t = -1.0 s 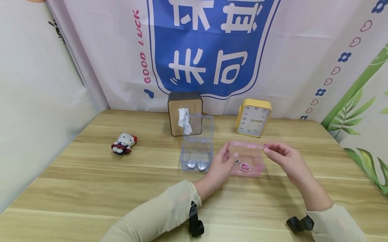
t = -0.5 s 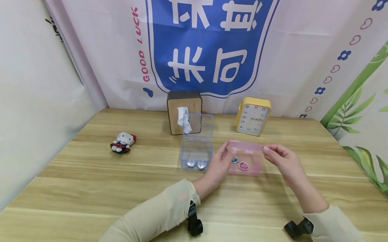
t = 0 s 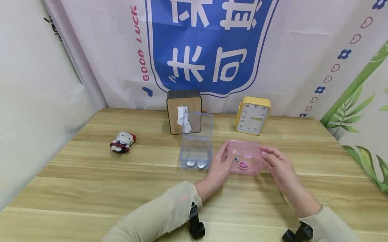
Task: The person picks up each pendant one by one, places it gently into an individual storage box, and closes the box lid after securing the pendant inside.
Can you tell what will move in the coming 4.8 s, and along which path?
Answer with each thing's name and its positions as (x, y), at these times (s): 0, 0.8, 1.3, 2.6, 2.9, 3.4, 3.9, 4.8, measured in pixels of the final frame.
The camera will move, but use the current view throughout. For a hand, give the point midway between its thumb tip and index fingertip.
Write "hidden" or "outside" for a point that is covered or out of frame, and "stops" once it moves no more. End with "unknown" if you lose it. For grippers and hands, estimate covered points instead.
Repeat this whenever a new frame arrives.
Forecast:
left hand: (226, 145) (227, 150) (227, 153) (207, 144) (188, 141) (175, 146) (178, 151) (179, 151)
right hand: (255, 150) (253, 155) (253, 155) (241, 132) (229, 124) (216, 117) (209, 116) (206, 115)

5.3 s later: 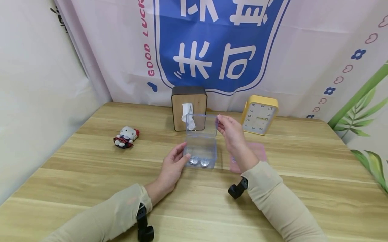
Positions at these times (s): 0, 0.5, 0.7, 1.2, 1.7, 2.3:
left hand: (183, 149) (183, 148) (183, 149) (183, 149) (182, 149) (181, 140)
right hand: (211, 117) (212, 123) (212, 126) (211, 134) (210, 142) (209, 146)

